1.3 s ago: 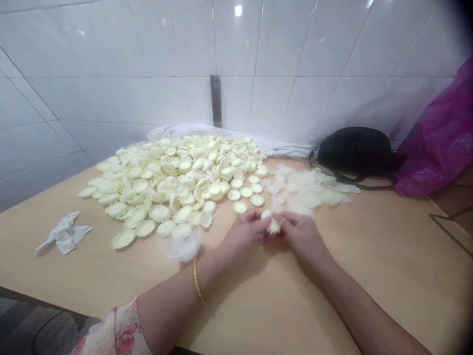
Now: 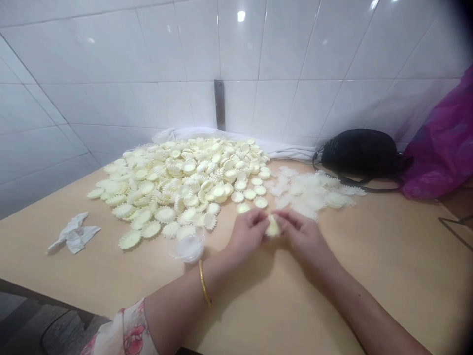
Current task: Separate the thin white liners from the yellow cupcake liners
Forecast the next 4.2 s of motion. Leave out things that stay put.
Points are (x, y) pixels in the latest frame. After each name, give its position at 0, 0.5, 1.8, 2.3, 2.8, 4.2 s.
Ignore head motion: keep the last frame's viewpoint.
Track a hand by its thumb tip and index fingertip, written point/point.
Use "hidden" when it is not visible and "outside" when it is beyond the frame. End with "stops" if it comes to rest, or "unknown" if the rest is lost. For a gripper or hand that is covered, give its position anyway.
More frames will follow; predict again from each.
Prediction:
yellow cupcake liner with thin white lining: (272, 227) (273, 222) (271, 216) (264, 222) (264, 223) (269, 224)
left hand: (272, 224)/(269, 227) (272, 220)/(267, 221) (264, 203)/(268, 217) (275, 220)/(269, 225) (278, 224)/(269, 224) (273, 223)/(268, 219)
right hand: (275, 220)/(270, 221) (280, 214)/(272, 218) (282, 225)/(271, 223) (285, 211)/(279, 214) (275, 219)/(275, 230) (276, 223)/(274, 222)

